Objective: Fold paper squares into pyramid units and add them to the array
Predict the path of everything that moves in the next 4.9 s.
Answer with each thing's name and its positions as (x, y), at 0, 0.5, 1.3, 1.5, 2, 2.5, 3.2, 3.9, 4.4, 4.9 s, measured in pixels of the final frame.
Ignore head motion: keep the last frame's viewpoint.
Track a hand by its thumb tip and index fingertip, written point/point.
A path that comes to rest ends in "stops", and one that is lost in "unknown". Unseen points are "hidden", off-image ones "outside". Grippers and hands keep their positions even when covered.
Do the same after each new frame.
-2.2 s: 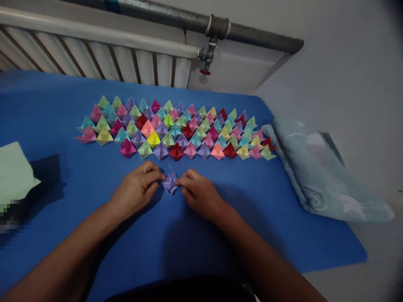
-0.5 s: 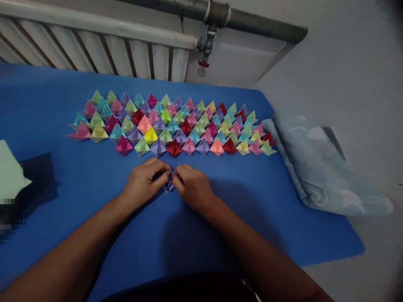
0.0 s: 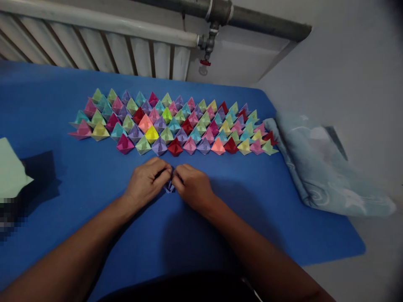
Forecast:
left hand: (169, 169)/(171, 175) (168, 178)/(166, 178) (160, 176)/(159, 171) (170, 191)/(161, 181) (156, 184)/(158, 175) (165, 186)/(158, 185) (162, 178)/(162, 182) (162, 177)/(163, 181) (162, 178)/(161, 183) (163, 179)/(163, 176)
right hand: (173, 175)/(174, 179) (176, 178)/(174, 176) (180, 175)/(174, 166) (185, 174)/(169, 163) (192, 179)/(173, 164) (176, 178)/(168, 170) (171, 176)/(171, 181) stops

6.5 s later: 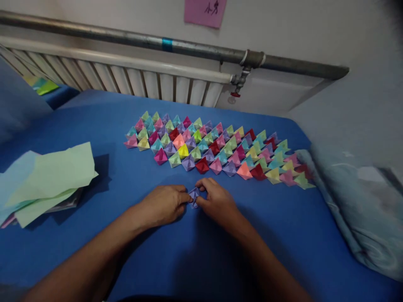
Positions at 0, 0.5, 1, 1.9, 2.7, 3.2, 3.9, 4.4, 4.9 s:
purple origami pyramid unit: (194, 197) (196, 199) (171, 164) (146, 153) stops
left hand: (182, 204)/(190, 205) (192, 209)/(189, 206) (164, 173)/(164, 175) (143, 157)/(143, 159) (145, 156)/(142, 155) (145, 158)/(145, 154) (132, 156)/(137, 156) (158, 178)/(161, 180) (151, 197)/(156, 198)
right hand: (198, 196)/(195, 189) (209, 188)/(209, 186) (207, 187)/(208, 186) (206, 186)/(206, 188) (206, 186)/(206, 188) (206, 187)/(205, 189) (205, 186)/(204, 190) (200, 192)/(196, 195) (199, 194)/(196, 196)

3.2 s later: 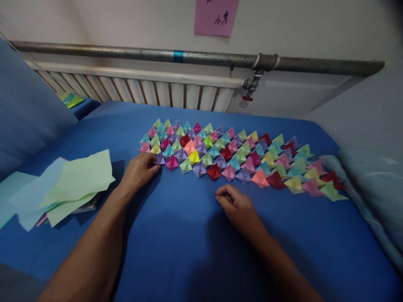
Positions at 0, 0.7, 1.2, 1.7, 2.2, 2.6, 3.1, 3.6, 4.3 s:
light blue paper square: (38, 192) (38, 192) (38, 192) (38, 192) (38, 192) (38, 192) (37, 191) (32, 190) outside
left hand: (157, 165)/(157, 161) (145, 164)/(150, 163) (170, 186)/(172, 187) (163, 205)/(167, 206) (156, 215)/(162, 216) (39, 245)/(47, 228) (25, 229)/(46, 213) outside outside
right hand: (218, 196)/(217, 198) (217, 196)/(216, 199) (212, 201)/(208, 204) (210, 203)/(207, 205) (208, 209)/(206, 209) (208, 221)/(207, 221) (211, 226)/(208, 224) (208, 225)/(207, 223) (226, 267)/(219, 266)

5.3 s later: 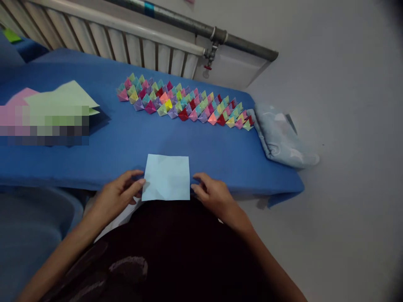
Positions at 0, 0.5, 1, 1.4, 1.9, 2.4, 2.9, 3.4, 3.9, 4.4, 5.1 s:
light blue paper square: (167, 178) (167, 179) (159, 180) (165, 173) (172, 176) (183, 161) (171, 170) (169, 169) (167, 166) (168, 165) (169, 169)
left hand: (143, 180)/(143, 174) (152, 192)/(146, 167) (151, 199)/(152, 179) (152, 194)/(154, 166) (153, 185)/(157, 172) (155, 163)/(163, 162) (168, 183)/(172, 179) (167, 182)/(172, 181) (169, 178)/(170, 178) (170, 173)/(165, 175) (171, 184)/(175, 178)
right hand: (195, 183)/(191, 176) (188, 191)/(186, 178) (188, 187)/(186, 170) (187, 185)/(188, 166) (190, 180)/(186, 176) (201, 172)/(193, 171) (181, 185)/(176, 185) (185, 184)/(180, 182) (189, 178)/(187, 178) (189, 173)/(191, 178) (187, 184)/(180, 183)

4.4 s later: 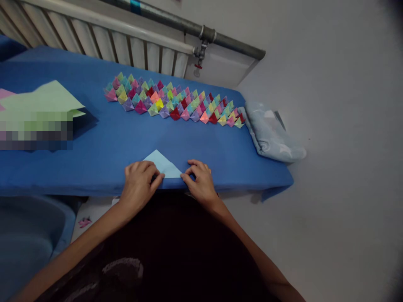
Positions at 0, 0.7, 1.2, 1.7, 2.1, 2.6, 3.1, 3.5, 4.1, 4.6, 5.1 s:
light blue paper square: (161, 165) (162, 169) (170, 184) (172, 176) (169, 174) (172, 169) stops
left hand: (163, 173)/(159, 176) (165, 184)/(168, 178) (163, 176)/(165, 165) (162, 178)/(170, 178) (160, 183)/(168, 178) (164, 180)/(168, 179) (166, 173)/(163, 175) (166, 172)/(163, 176) (163, 170)/(165, 171) (167, 184)/(171, 177) (156, 176)/(155, 182)
right hand: (183, 172)/(184, 177) (180, 184)/(174, 183) (179, 159)/(175, 153) (172, 156)/(164, 147) (178, 192)/(173, 187) (186, 179)/(182, 179) (185, 175)/(187, 179) (185, 175)/(188, 181) (190, 177)/(185, 174) (183, 185)/(178, 183) (188, 181)/(177, 177)

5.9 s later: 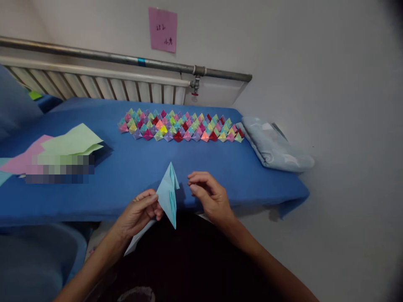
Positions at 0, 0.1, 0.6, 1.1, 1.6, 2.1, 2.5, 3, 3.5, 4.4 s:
light blue paper square: (168, 194) (168, 195) (174, 204) (180, 203) (179, 202) (175, 208) (174, 208) (175, 208) (173, 210) (175, 203)
left hand: (159, 194)/(154, 204) (159, 196)/(154, 206) (162, 200)/(159, 210) (170, 201)/(166, 210) (172, 193)/(171, 202) (173, 191)/(168, 198) (173, 191)/(169, 196) (173, 194)/(168, 197) (172, 195)/(165, 196) (174, 191)/(170, 188)
right hand: (192, 186)/(189, 185) (184, 185)/(182, 183) (180, 194)/(178, 195) (180, 197)/(182, 198) (183, 198)/(179, 204) (182, 203)/(173, 204) (180, 202)/(170, 199) (178, 201)/(174, 203) (179, 204)/(171, 204) (177, 195)/(178, 185)

